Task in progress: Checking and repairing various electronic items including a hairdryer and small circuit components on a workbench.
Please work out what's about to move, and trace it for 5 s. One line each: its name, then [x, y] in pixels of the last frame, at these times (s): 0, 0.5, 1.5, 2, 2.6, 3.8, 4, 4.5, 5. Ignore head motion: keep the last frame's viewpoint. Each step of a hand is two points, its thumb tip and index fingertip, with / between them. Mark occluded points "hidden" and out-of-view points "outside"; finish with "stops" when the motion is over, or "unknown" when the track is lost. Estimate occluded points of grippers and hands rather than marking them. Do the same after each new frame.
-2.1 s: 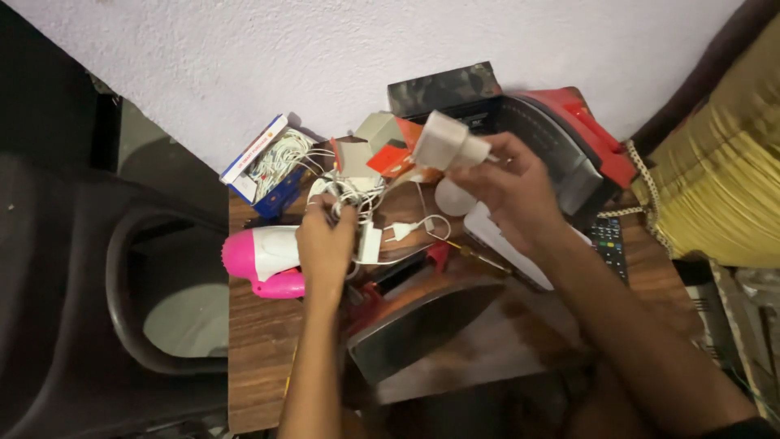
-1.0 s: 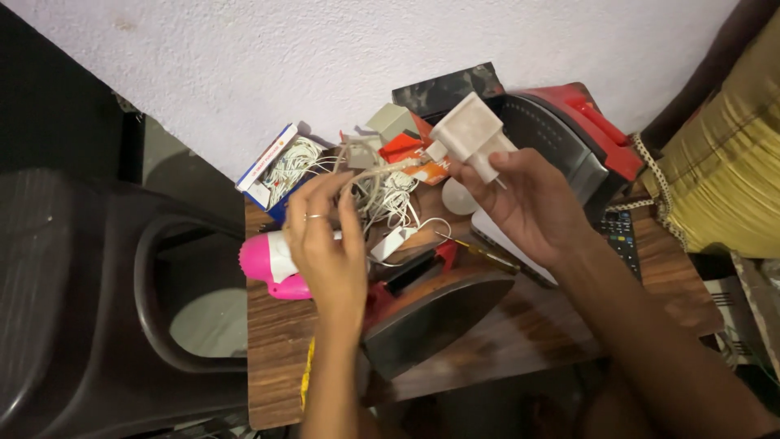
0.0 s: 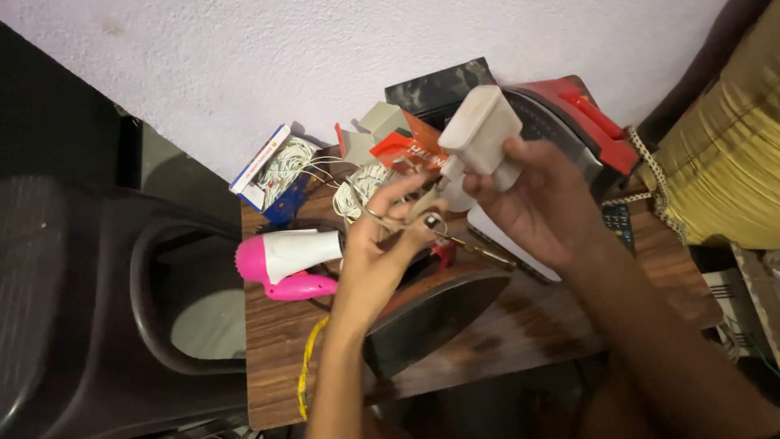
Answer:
white charger with cable: [481, 134] [468, 158] [440, 217] [451, 195] [451, 214] [485, 200] [493, 201] [495, 206] [495, 211]
left hand: [426, 228]/[411, 175] [400, 229]/[400, 214] [375, 236]/[368, 221] [363, 235]/[365, 220] [384, 240]/[385, 224] [414, 241]/[411, 221] [418, 236]/[414, 225] [412, 235]/[411, 226] [415, 244]/[403, 231]
right hand: [524, 140]/[473, 135] [479, 166]/[456, 151] [450, 240]/[443, 198] [448, 234]/[440, 184] [462, 233]/[443, 189] [459, 214]/[460, 177] [463, 212]/[470, 176] [466, 218]/[476, 180] [461, 230]/[479, 185]

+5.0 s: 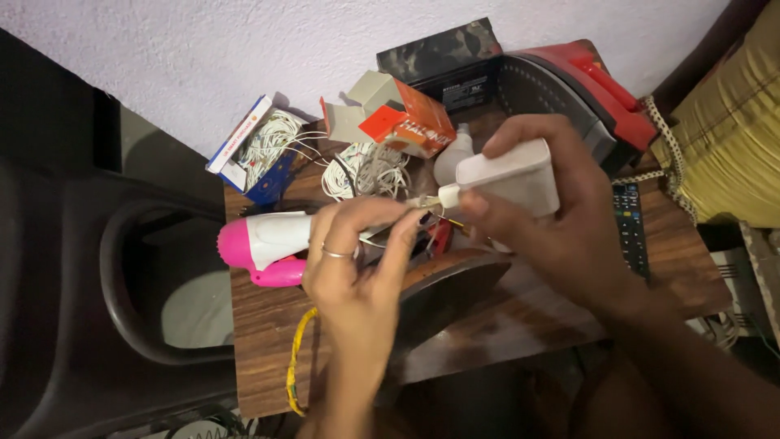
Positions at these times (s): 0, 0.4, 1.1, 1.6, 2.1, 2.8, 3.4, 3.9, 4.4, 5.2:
white charger with cable: [508, 182] [484, 197] [478, 204] [499, 187] [510, 197] [510, 238] [454, 264] [423, 260] [439, 262] [430, 266]
left hand: [418, 221]/[405, 207] [398, 218]/[398, 206] [397, 231]/[389, 219] [415, 232]/[405, 215] [412, 239]/[400, 225] [398, 230]/[380, 223] [375, 208]/[394, 175] [391, 219]/[414, 179] [377, 225]/[387, 209] [409, 233]/[404, 212]
right hand: [469, 205]/[490, 153] [451, 228]/[469, 171] [448, 239]/[460, 186] [473, 203]/[476, 165] [486, 209]/[490, 165] [459, 259]/[471, 204] [438, 286]/[430, 241] [425, 251]/[425, 209] [434, 244]/[426, 207] [441, 244]/[441, 218]

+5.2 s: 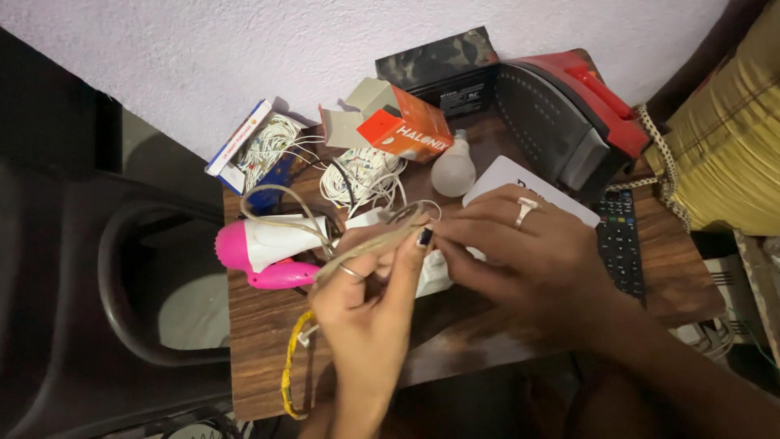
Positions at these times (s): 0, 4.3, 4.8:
white charger with cable: [434, 273] [391, 241] [393, 241]
left hand: [413, 241]/[408, 219] [332, 229]/[338, 215] [336, 227]/[342, 215]

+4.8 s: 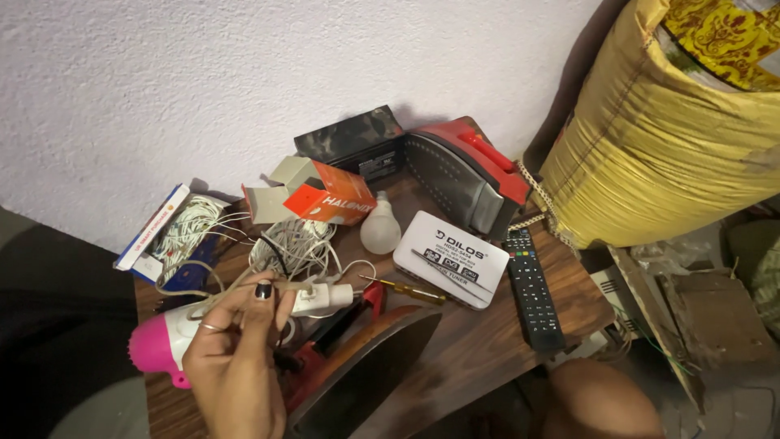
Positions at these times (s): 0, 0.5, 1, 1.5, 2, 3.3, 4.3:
white charger with cable: [318, 299] [329, 296] [350, 312] [330, 316] [301, 321] stops
wired strip with masking tape and clear plastic: hidden hidden [489, 309] [423, 296] [385, 282] [376, 279] [368, 284]
left hand: [261, 295]/[266, 282] [286, 276]/[290, 265] [316, 286]/[316, 293] [333, 309]/[340, 304] [385, 311]/[382, 279] [373, 320]/[379, 294] [356, 302]/[350, 270]

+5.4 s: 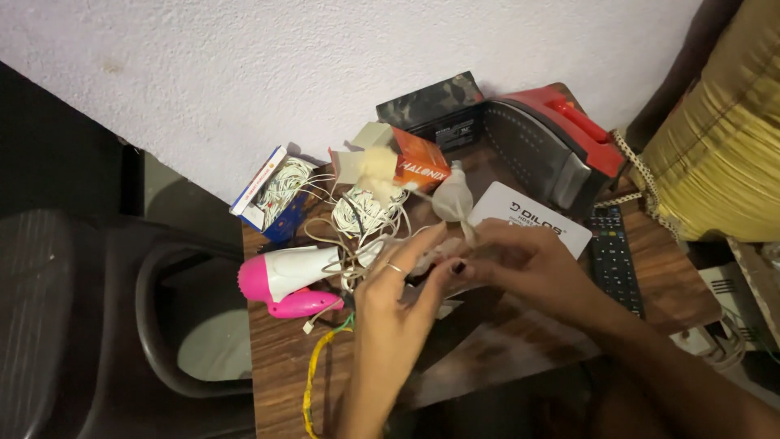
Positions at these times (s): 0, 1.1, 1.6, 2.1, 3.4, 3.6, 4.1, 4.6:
wired strip with masking tape and clear plastic: [453, 226] [473, 243] [492, 253] [502, 260] [416, 197] stops
left hand: [449, 269]/[435, 227] [457, 285]/[458, 261] [470, 298]/[472, 276] [479, 305]/[480, 280] [480, 168]/[483, 166] [476, 170]/[479, 168] stops
right hand: [469, 273]/[455, 258] [564, 186]/[561, 183] [549, 197]/[535, 176] [554, 194]/[550, 180] [494, 70]/[487, 65] [489, 71]/[484, 68] [493, 82]/[488, 76] [503, 91]/[492, 86]

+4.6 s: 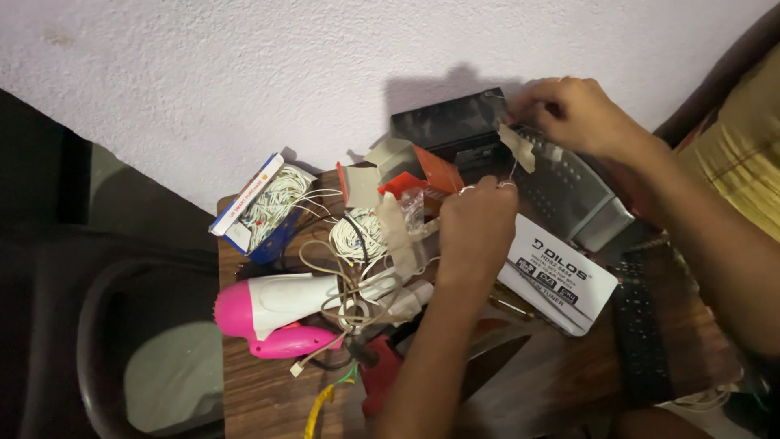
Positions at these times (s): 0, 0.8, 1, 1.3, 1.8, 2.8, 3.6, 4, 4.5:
left hand: [500, 200]/[502, 202] [500, 200]/[504, 200] [500, 200]/[503, 199] [500, 201]/[503, 200] [499, 201]/[502, 200] [497, 198]/[500, 201] [496, 200]/[499, 204] [488, 204]/[492, 204] [393, 262]/[395, 258]
right hand: [533, 113]/[520, 106] [514, 94]/[503, 84] [518, 98]/[505, 88] [514, 99]/[499, 89] [515, 105]/[491, 91] [508, 106]/[488, 95] [515, 112]/[488, 96] [505, 119]/[482, 96] [506, 113]/[479, 98]

